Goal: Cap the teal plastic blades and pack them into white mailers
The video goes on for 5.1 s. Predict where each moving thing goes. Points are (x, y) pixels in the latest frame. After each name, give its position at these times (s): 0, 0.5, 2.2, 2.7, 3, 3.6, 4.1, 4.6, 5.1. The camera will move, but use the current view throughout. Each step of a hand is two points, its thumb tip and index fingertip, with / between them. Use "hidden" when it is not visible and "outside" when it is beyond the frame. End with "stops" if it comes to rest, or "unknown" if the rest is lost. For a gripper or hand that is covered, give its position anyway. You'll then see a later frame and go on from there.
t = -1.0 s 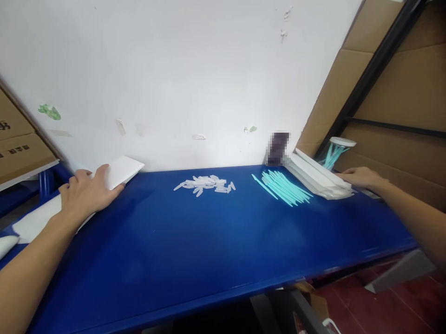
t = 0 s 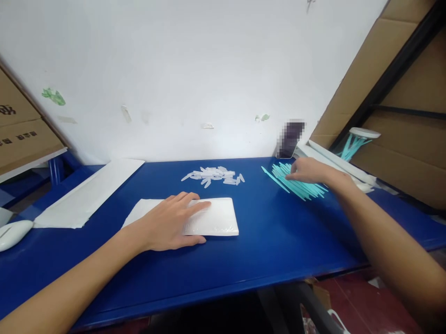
empty white mailer: (183, 217) (159, 225) (101, 220) stops
bunch of teal plastic blades: hidden hidden (284, 186) (243, 214) (225, 219) stops
left hand: (205, 238)/(210, 205) (195, 226)/(193, 204) (184, 201)/(185, 195) (189, 194)/(190, 188) (192, 205)/(188, 206) (197, 217)/(186, 214) (204, 218)/(201, 206) (204, 221)/(206, 211) (199, 223)/(214, 221)
right hand: (285, 178)/(297, 180) (255, 170)/(254, 166) (272, 185)/(286, 188) (242, 221)/(253, 216) (217, 210)/(226, 209) (222, 226)/(236, 218) (220, 218)/(230, 212) (218, 221)/(223, 213) (220, 211)/(224, 209)

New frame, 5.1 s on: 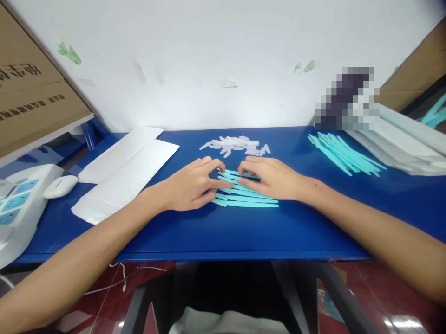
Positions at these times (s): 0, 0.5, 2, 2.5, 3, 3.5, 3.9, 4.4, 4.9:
small bunch of teal plastic blades: hidden hidden (338, 151) (321, 142) (245, 168) stops
left hand: (216, 190)/(232, 190) (213, 185)/(229, 182) (221, 186)/(230, 172) (221, 183)/(229, 167) (215, 166)/(216, 160) (216, 165)/(218, 159) (219, 172)/(224, 163) (220, 175)/(223, 164) (223, 183)/(230, 167)
right hand: (240, 180)/(244, 179) (239, 180)/(242, 180) (327, 151)/(340, 150) (306, 142)/(313, 146) (242, 165)/(245, 169) (243, 164)/(246, 164) (248, 167)/(247, 168) (251, 166)/(251, 167) (254, 162)/(258, 174)

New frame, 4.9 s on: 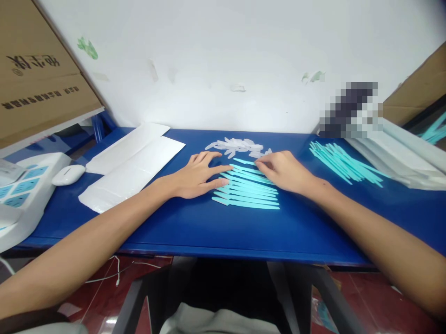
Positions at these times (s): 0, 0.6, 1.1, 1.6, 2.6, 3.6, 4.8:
left hand: (227, 182)/(234, 168) (234, 194)/(240, 166) (235, 200)/(240, 165) (235, 192)/(239, 168) (221, 168)/(226, 164) (219, 160)/(222, 158) (220, 155)/(230, 157)
right hand: (257, 164)/(260, 176) (251, 170)/(246, 162) (245, 178)/(241, 166) (244, 179)/(248, 174) (246, 176)/(241, 168) (255, 166)/(251, 169) (257, 167)/(256, 170)

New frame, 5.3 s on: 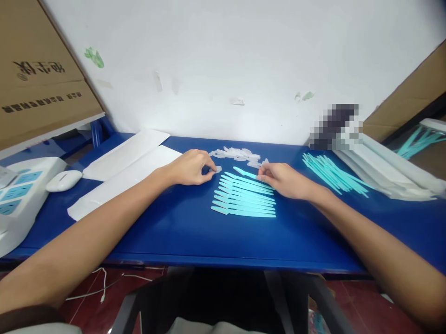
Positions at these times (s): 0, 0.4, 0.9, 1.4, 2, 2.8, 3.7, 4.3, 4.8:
pair of teal plastic blades: (251, 175) (246, 180) (247, 179) (255, 155) (281, 136) (258, 154) (254, 155) (249, 164) (245, 171)
left hand: (213, 173)/(218, 173) (217, 172)/(218, 166) (218, 172)/(220, 170) (214, 167)/(220, 167) (211, 168)/(222, 169) (215, 168)/(214, 170) (215, 169)/(221, 162) (209, 170)/(217, 165) (215, 172)/(217, 170)
right hand: (257, 176)/(261, 181) (253, 179)/(256, 183) (254, 183)/(259, 187) (261, 164)/(262, 165) (280, 145)/(285, 150) (263, 160)/(261, 162) (261, 162)/(258, 165) (260, 167)/(255, 167) (256, 172)/(250, 172)

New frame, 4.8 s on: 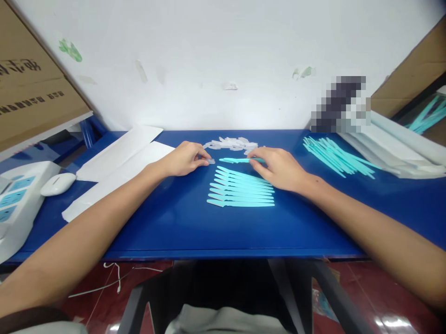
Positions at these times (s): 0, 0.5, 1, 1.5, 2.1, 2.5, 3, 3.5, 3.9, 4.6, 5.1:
pair of teal plastic blades: (241, 161) (241, 160) (241, 163) (237, 155) (239, 155) (241, 155) (242, 164) (243, 168) stops
clear plastic blade cap: (210, 161) (218, 162) (220, 162) (221, 152) (224, 155) (226, 158) (228, 161) stops
left hand: (210, 165)/(213, 162) (216, 164)/(218, 163) (218, 164)/(218, 162) (223, 150)/(222, 149) (226, 146)/(215, 156) (232, 148)/(220, 161) (208, 147)/(207, 152) (208, 149)/(205, 153) (206, 150)/(206, 147) (205, 149)/(204, 146) (204, 150)/(204, 150)
right hand: (252, 161)/(247, 162) (250, 161)/(245, 161) (248, 164)/(243, 164) (243, 158)/(238, 158) (244, 160)/(232, 158) (248, 161)/(236, 153) (249, 166)/(248, 167) (245, 168)/(248, 172) (248, 178)/(247, 182) (248, 179)/(249, 181) (255, 183)/(254, 182)

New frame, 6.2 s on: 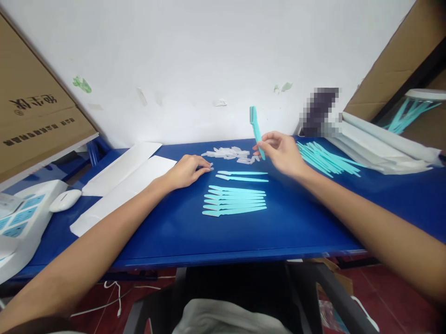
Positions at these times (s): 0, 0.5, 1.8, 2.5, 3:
pair of teal plastic blades: (257, 133) (267, 120) (232, 167) (230, 172) (228, 173)
clear plastic blade cap: (210, 166) (207, 170) (206, 172) stops
left hand: (210, 169)/(212, 171) (207, 174)/(208, 169) (206, 177)/(209, 171) stops
right hand: (255, 143)/(261, 144) (265, 133)/(265, 128) (244, 168)/(233, 166) (242, 171)/(231, 169) (240, 173)/(228, 172)

